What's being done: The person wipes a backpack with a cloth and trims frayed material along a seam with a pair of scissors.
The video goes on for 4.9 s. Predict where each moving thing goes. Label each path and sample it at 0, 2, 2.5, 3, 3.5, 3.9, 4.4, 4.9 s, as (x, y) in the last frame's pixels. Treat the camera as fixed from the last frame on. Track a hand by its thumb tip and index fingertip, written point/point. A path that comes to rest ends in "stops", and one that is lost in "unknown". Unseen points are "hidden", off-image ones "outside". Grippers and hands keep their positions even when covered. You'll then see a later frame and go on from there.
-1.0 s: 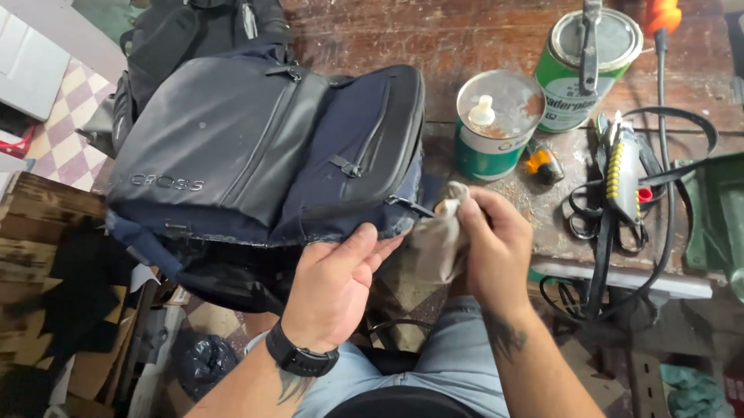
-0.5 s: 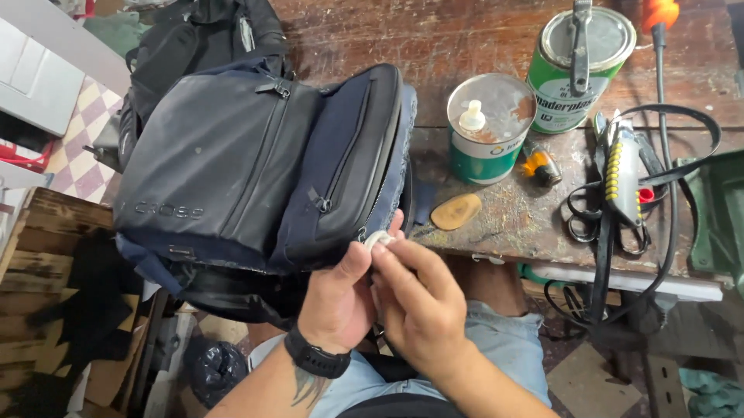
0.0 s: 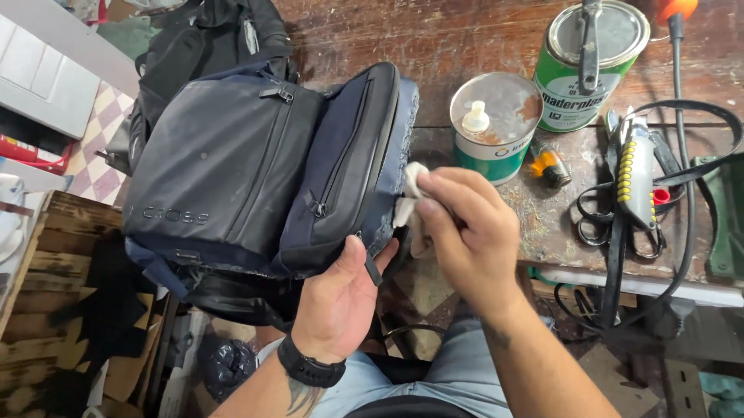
navy and black backpack: (270, 186) (217, 198) (230, 207) (243, 218) (251, 234) (226, 236) (225, 226) (250, 212)
off-white cloth: (412, 207) hidden (394, 241) (421, 263) (394, 323) (366, 344) (509, 307) (494, 222)
left hand: (355, 236)/(360, 199) (290, 246)/(332, 309) (268, 295)/(328, 303) (220, 354)/(290, 371) (271, 376)/(309, 366) (335, 328)/(337, 275) (299, 289)/(302, 237) (262, 278)/(263, 241)

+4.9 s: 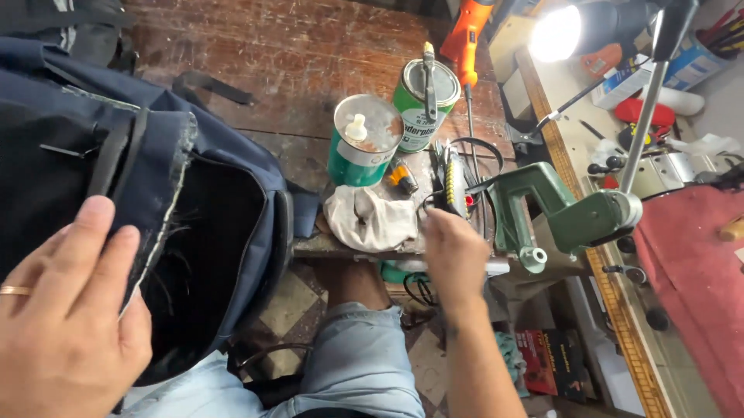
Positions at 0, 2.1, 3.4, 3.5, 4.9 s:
navy and black backpack: (116, 197) (24, 224) (88, 217) (93, 217) (68, 225)
black-handled scissors: (439, 186) (475, 187) (186, 264) (188, 261) (184, 285)
left hand: (133, 281)/(136, 235) (55, 258)/(34, 198) (114, 258)/(106, 282) (115, 258)/(113, 281) (103, 243)/(110, 275)
right hand: (430, 220)/(425, 222) (488, 197)/(479, 190) (131, 340)/(168, 278) (131, 335)/(166, 289) (131, 356)/(181, 289)

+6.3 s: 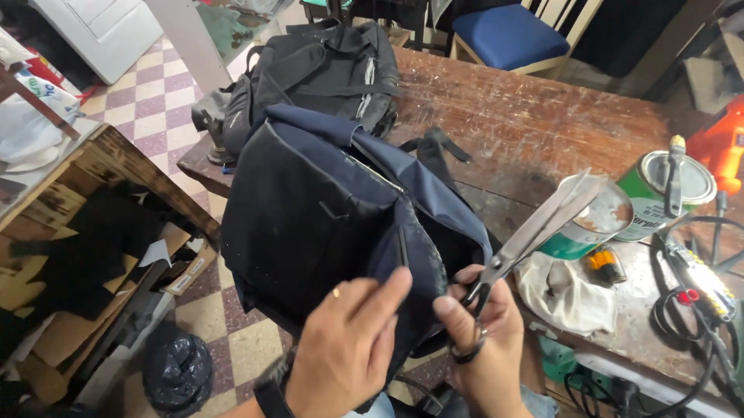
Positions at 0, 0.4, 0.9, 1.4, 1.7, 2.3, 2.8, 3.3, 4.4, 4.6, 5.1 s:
navy and black backpack: (351, 244) (351, 254) (350, 248) (349, 246) (350, 248) (347, 246) (337, 260) (354, 250) (334, 224) (331, 233) (331, 233)
off-white cloth: (566, 296) (566, 296) (566, 296) (566, 296) (566, 296) (566, 296) (566, 296) (566, 296) (556, 286) (586, 318) (623, 382)
black-handled scissors: (506, 258) (499, 270) (430, 286) (422, 279) (419, 276) (500, 244) (424, 160) (498, 149) (498, 181) stops
left hand: (390, 316)/(406, 275) (359, 364)/(393, 350) (374, 371)/(395, 365) (387, 364)/(403, 363) (397, 373)/(402, 364) (369, 364)/(396, 362) (376, 370)/(394, 369) (366, 358)/(397, 353) (420, 335)/(433, 300) (499, 350)/(525, 311) (622, 384)/(582, 370)
right hand: (437, 302)/(462, 280) (494, 321)/(469, 296) (437, 336)/(420, 336) (424, 330)/(432, 331) (419, 325)/(425, 328) (489, 296)/(487, 289) (389, 210)/(405, 196) (474, 182)/(514, 169) (596, 289)/(589, 297) (647, 313)/(634, 312) (660, 347)/(636, 340)

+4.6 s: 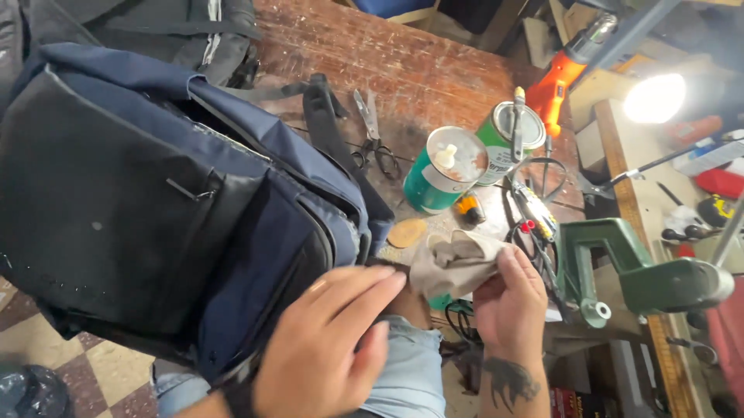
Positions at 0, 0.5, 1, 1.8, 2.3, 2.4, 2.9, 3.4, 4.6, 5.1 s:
navy and black backpack: (180, 209) (180, 209) (180, 209) (180, 209) (195, 212) (203, 212) (216, 214) (214, 214) (223, 224) (222, 238)
off-white cloth: (456, 264) (492, 346) (453, 368) (450, 338) (510, 278) (489, 266) stops
tan oval pad: (407, 232) (407, 232) (407, 232) (407, 232) (407, 232) (401, 234) (378, 251) (346, 217) (321, 251) (371, 269)
left hand: (376, 322)/(397, 278) (483, 327)/(452, 321) (458, 311)/(439, 333) (447, 364)/(448, 312) (360, 250)/(352, 221) (348, 247)/(348, 209) (329, 215)/(336, 205) (329, 208)/(331, 209) (311, 195)/(313, 199) (252, 201)/(249, 215)
right hand: (501, 250)/(492, 251) (510, 283)/(493, 281) (485, 359)/(475, 348) (481, 358)/(459, 333) (452, 230)/(454, 214) (415, 234)/(407, 215) (375, 248)/(372, 246) (351, 216)/(350, 210) (314, 250)/(316, 244) (369, 269)/(362, 273)

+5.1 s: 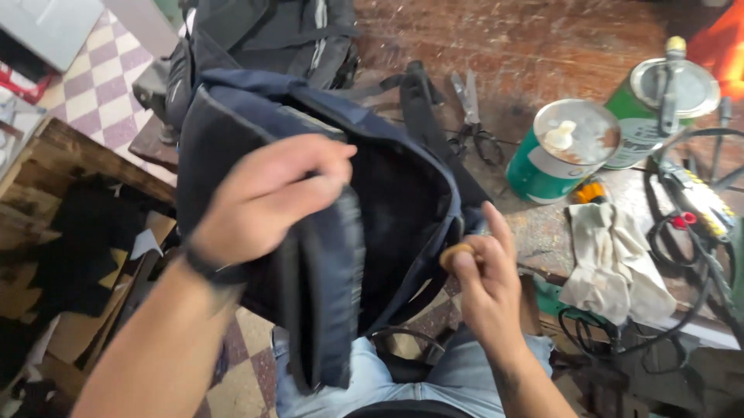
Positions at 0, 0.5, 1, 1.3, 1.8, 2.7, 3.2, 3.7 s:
navy and black backpack: (320, 221) (85, 334) (244, 282) (211, 293) (227, 281) (259, 298) (270, 329) (187, 393)
tan oval pad: (457, 255) (255, 386) (401, 335) (458, 315) (449, 240) (452, 310) (447, 336) (336, 373)
right hand: (455, 256)/(448, 260) (269, 371)/(263, 366) (374, 289)/(363, 300) (459, 296)/(449, 295) (447, 231)/(443, 231) (455, 300)/(451, 300) (451, 331)/(447, 328) (341, 364)/(338, 366)

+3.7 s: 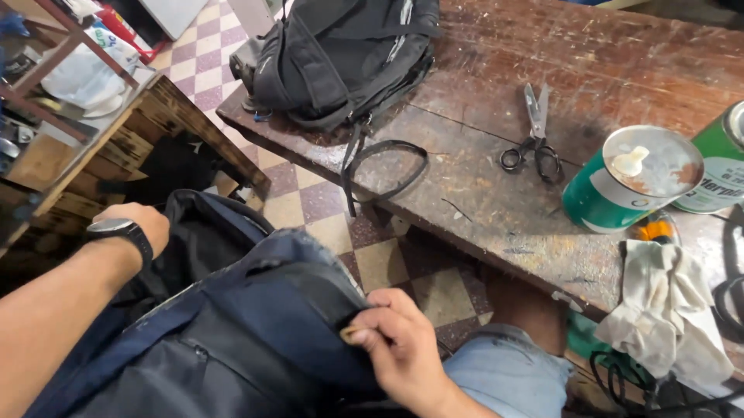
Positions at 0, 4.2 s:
navy and black backpack: (221, 325) (367, 254)
tan oval pad: (352, 334) (474, 325)
left hand: (152, 226)/(158, 232) (392, 209)/(382, 218)
right hand: (359, 327)/(355, 329) (474, 322)/(479, 331)

